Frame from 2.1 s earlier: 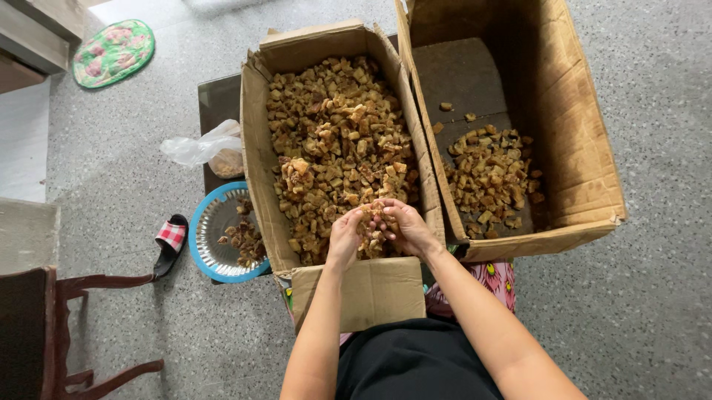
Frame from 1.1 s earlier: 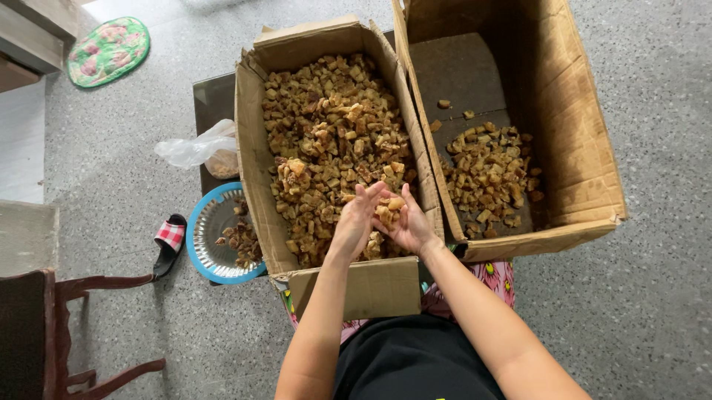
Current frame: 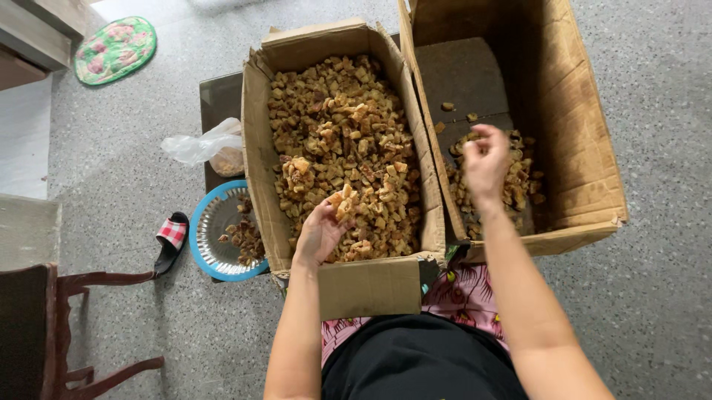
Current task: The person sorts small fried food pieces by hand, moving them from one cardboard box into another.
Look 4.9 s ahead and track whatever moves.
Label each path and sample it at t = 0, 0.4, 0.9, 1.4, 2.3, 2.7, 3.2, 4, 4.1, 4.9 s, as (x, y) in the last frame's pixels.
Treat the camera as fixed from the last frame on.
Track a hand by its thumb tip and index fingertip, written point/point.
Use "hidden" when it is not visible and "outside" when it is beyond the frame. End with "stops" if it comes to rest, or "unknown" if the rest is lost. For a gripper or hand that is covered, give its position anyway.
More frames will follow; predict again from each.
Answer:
handful of fried food pieces: (344, 203) (356, 206) (363, 213) (365, 212) (373, 209) (365, 215) (368, 215) stops
left hand: (333, 205)/(344, 193) (337, 200)/(348, 192) (357, 211)/(358, 207) (363, 213)/(359, 207) (356, 210)/(357, 204) (369, 212)/(364, 205) (352, 209)/(359, 211) (349, 210)/(351, 208) (351, 208)/(353, 206) (372, 217)/(372, 207)
right hand: (469, 144)/(477, 130) (366, 209)/(363, 200) (375, 212)/(368, 212) (376, 209)/(371, 214) (387, 208)/(378, 195) (381, 210)/(375, 201) (382, 213)/(372, 203) (381, 209)/(375, 207) (376, 212)/(374, 210) (383, 207)/(373, 211)

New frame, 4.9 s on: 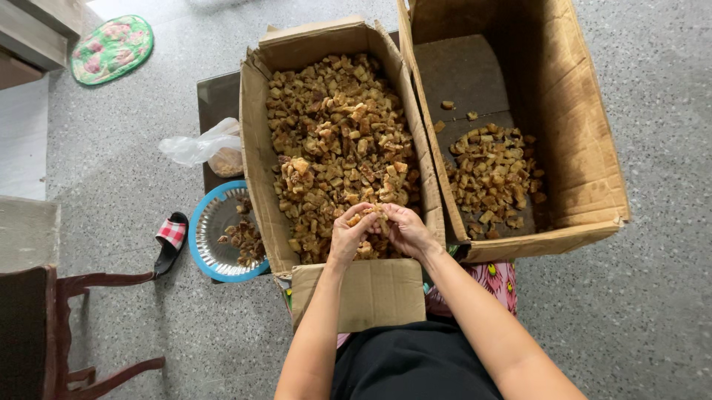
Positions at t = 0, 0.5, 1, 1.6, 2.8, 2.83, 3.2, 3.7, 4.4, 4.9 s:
handful of fried food pieces: (373, 216) (380, 212) (373, 211) (369, 207) (365, 222) (364, 219) (375, 212) (360, 201) (360, 205) (373, 224)
left hand: (373, 216)/(374, 206) (387, 219)/(383, 199) (364, 202)/(361, 200) (365, 206)/(367, 204) (358, 230)/(359, 220) (358, 229)/(359, 219) (353, 213)/(357, 204) (359, 211)/(354, 200) (349, 203)/(356, 206) (311, 195)/(314, 203)
right hand: (385, 206)/(375, 209) (393, 194)/(382, 196) (382, 196)/(373, 199) (374, 192)/(368, 203) (371, 220)/(370, 222) (371, 219)/(371, 221) (384, 191)/(386, 193) (359, 201)/(362, 198) (362, 210)/(360, 219) (368, 222)/(368, 228)

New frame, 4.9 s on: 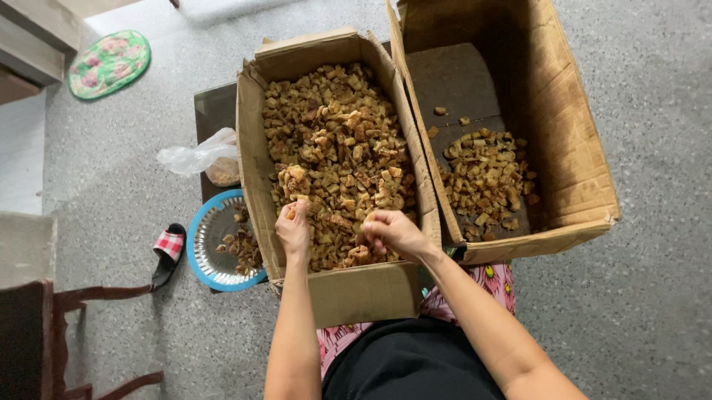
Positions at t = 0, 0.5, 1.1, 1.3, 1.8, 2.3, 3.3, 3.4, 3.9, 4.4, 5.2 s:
handful of fried food pieces: (372, 226) (379, 212) (369, 216) (365, 215) (372, 216) (371, 215) (370, 217) (368, 218) (375, 215) stops
left hand: (310, 198)/(313, 205) (352, 201)/(363, 189) (349, 207)/(361, 204) (350, 209)/(360, 207) (354, 212)/(355, 197) (351, 206)/(357, 206) (366, 214)/(365, 209) (341, 205)/(357, 212) (368, 207)/(361, 201) (346, 205)/(355, 205) (365, 212)/(366, 195)
right hand: (367, 223)/(367, 229) (399, 186)/(373, 197) (375, 204)/(363, 205) (369, 212)/(361, 206) (382, 203)/(376, 206) (377, 205)/(370, 211) (372, 211)/(365, 218) (373, 213)/(363, 214) (381, 210)/(373, 208) (393, 195)/(374, 198) (391, 196)/(375, 201)

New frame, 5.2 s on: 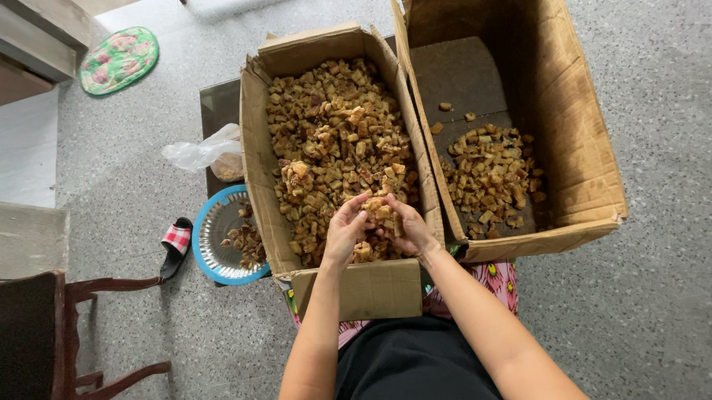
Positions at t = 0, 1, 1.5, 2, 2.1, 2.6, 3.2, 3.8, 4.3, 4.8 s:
handful of fried food pieces: (382, 214) (378, 217) (395, 212) (384, 212) (386, 212) (489, 159) hidden hidden hidden hidden
handful of fried food pieces: hidden hidden hidden hidden hidden hidden (344, 209) (353, 216) (368, 217) (364, 220)
left hand: (366, 212)/(367, 195) (361, 208)/(366, 202) (350, 206)/(359, 204) (366, 221)/(369, 196) (346, 213)/(348, 195) (336, 214)/(332, 201) (347, 205)/(350, 201) (349, 216)/(349, 201) (358, 226)/(353, 212) (358, 225)/(356, 218)
right hand: (392, 196)/(377, 201) (384, 203)/(374, 206) (399, 193)/(388, 199) (402, 188)/(380, 193) (399, 189)/(380, 191) (503, 137)/(489, 135) (386, 196)/(382, 191) (364, 204)/(349, 211) (380, 206)/(370, 198) (374, 213)/(365, 211)

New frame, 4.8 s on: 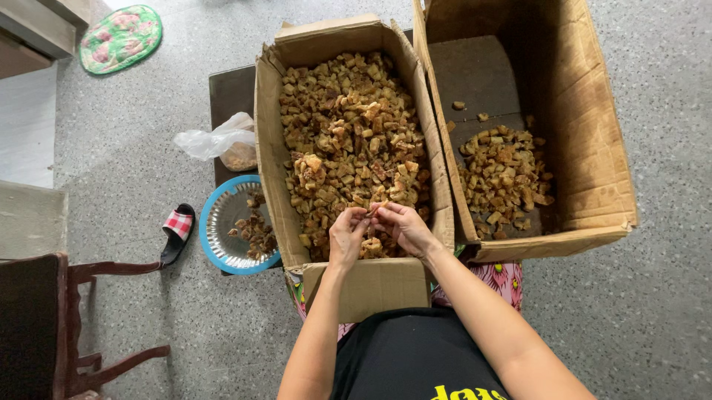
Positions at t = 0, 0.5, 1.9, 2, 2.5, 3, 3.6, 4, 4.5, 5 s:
handful of fried food pieces: (373, 214) (378, 210) (416, 216) (415, 214) (394, 210) (388, 211) (414, 209) (413, 209) (398, 216) (394, 216)
left hand: (367, 220)/(365, 212) (372, 221)/(371, 213) (381, 217)/(377, 187) (370, 214)/(363, 190) (388, 224)/(397, 188) (379, 207)/(379, 172) (332, 190)/(331, 177) (379, 225)/(370, 201) (352, 196)/(369, 191) (382, 196)/(376, 203)
right hand: (383, 208)/(374, 206) (387, 206)/(378, 207) (408, 211)/(406, 201) (408, 208)/(405, 201) (408, 185)/(383, 191) (414, 185)/(383, 191) (418, 185)/(405, 188) (427, 190)/(411, 185) (407, 189)/(387, 191) (389, 202)/(382, 201)

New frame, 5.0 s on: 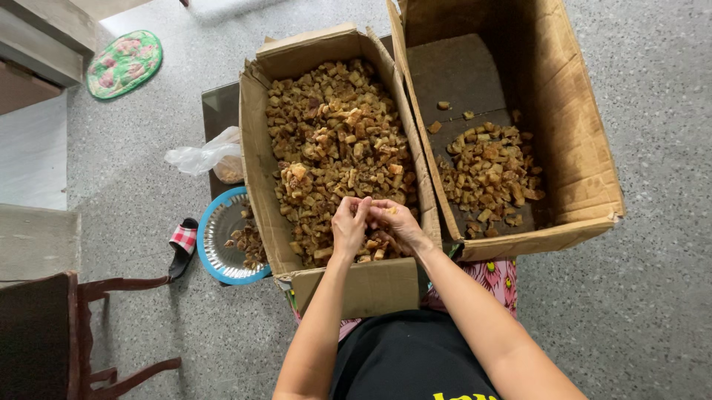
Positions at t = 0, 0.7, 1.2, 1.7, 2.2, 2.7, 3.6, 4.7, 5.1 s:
handful of fried food pieces: (382, 219) (380, 221) (386, 216) (393, 211) hidden hidden hidden hidden hidden
handful of fried food pieces: hidden hidden hidden hidden hidden (368, 212) (378, 217) (389, 214) (385, 208)
left hand: (368, 199)/(363, 206) (374, 202)/(371, 202) (369, 197)/(373, 191) (321, 215)/(318, 202) (364, 237)/(350, 212) (362, 230)/(361, 183) (359, 205)/(362, 198) (359, 206)/(355, 203) (386, 219)/(385, 204)
right hand: (374, 205)/(369, 204) (376, 208)/(364, 208) (401, 190)/(377, 192) (400, 189)/(390, 189) (501, 145)/(511, 133) (385, 188)/(363, 194) (387, 197)/(373, 202) (393, 200)/(381, 190) (412, 184)/(376, 187)

